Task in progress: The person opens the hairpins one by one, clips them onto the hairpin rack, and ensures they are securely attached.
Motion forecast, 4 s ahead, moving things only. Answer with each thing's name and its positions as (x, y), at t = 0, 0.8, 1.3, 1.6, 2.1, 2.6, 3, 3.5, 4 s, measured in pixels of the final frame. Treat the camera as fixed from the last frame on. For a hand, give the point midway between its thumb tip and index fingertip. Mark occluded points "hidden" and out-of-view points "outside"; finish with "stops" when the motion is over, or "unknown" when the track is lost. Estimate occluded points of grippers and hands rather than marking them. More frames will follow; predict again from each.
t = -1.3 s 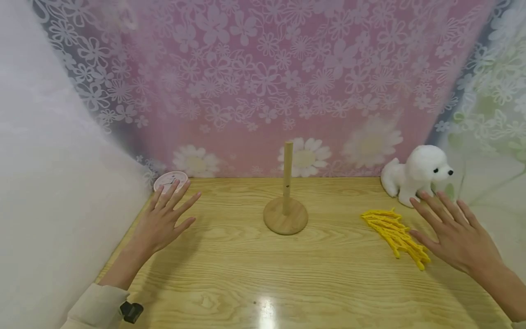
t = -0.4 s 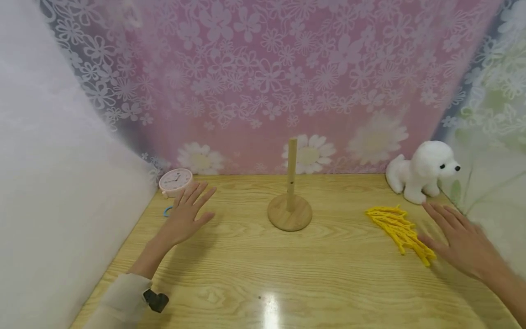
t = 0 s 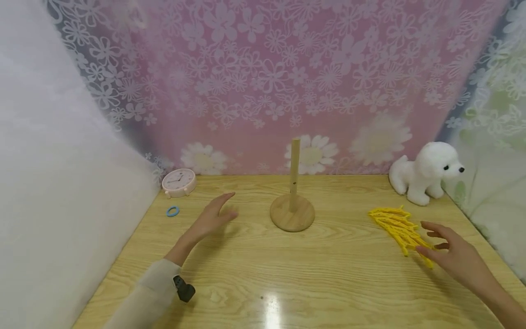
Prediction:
yellow hair clip: (393, 234) (393, 234) (388, 235) (375, 238) (374, 238) (370, 237) (364, 223) (348, 220) (329, 209)
left hand: (242, 202) (281, 209) (289, 209) stops
right hand: (421, 233) (411, 244) (404, 246) (391, 245) (388, 247) (384, 238) (377, 228) (360, 222) (343, 212)

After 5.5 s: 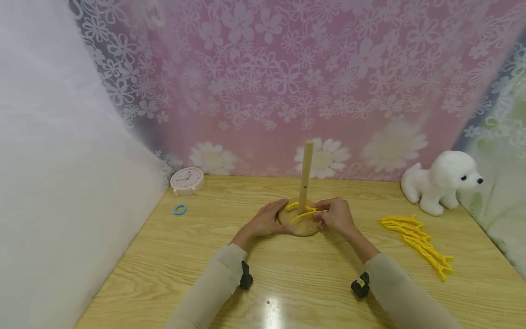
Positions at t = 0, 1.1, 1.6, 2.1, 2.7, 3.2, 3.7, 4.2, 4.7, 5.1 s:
right hand: (319, 210) (320, 208) (341, 207) (374, 219) (420, 236) (444, 256) (440, 260) (436, 271) (448, 258) (439, 253)

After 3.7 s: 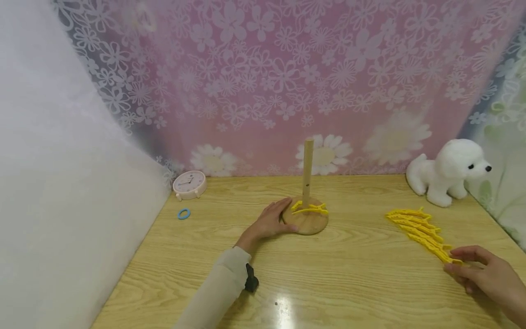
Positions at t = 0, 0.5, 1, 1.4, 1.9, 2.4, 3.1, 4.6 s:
yellow hair clip: (433, 249) (430, 252) (438, 249) (429, 245) (410, 236) (382, 214) (342, 198) (310, 203)
right hand: (450, 254) (446, 265) (458, 252) (449, 247) (421, 237) (397, 215) (354, 197) (324, 199)

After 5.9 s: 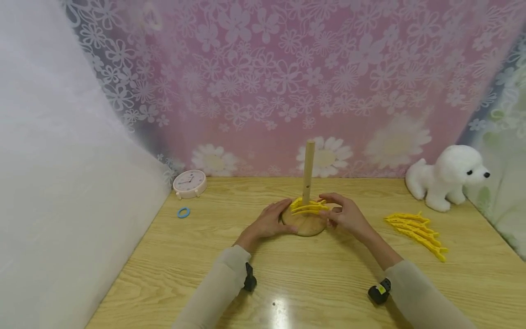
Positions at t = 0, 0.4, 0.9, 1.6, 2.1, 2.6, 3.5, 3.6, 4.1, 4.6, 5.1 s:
yellow hair clip: (425, 241) (425, 241) (425, 241) (425, 241) (422, 241) (422, 244) (403, 241) (399, 237) (377, 218) (351, 201) (328, 194)
right hand: (325, 205) (345, 206) (388, 219) (444, 244) (436, 251) (441, 248) (417, 242) (414, 238) (393, 216) (366, 201) (343, 195)

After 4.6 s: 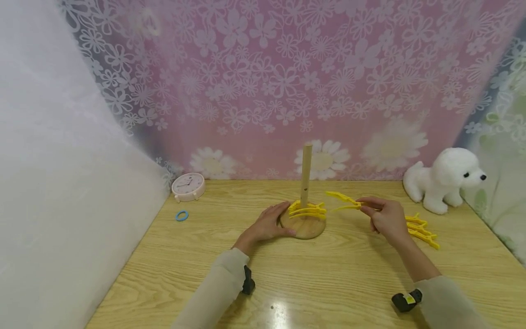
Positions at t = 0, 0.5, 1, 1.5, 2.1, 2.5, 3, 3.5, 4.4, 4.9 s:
yellow hair clip: (348, 203) (326, 197) (310, 200) (307, 201) stops
right hand: (364, 203) (341, 197) (327, 198) (323, 200) (322, 202) (325, 199) (346, 205) (384, 213) (435, 234) (433, 240)

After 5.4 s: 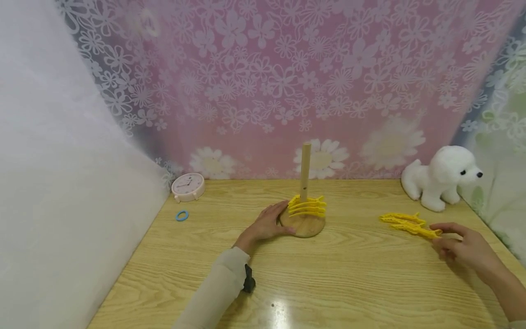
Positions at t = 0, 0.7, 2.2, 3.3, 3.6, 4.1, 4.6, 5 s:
yellow hair clip: (417, 230) (406, 218) (328, 191) (308, 196) stops
right hand: (436, 230) (421, 214) (343, 191) (326, 193) (325, 194) (323, 195) (330, 196) (357, 204)

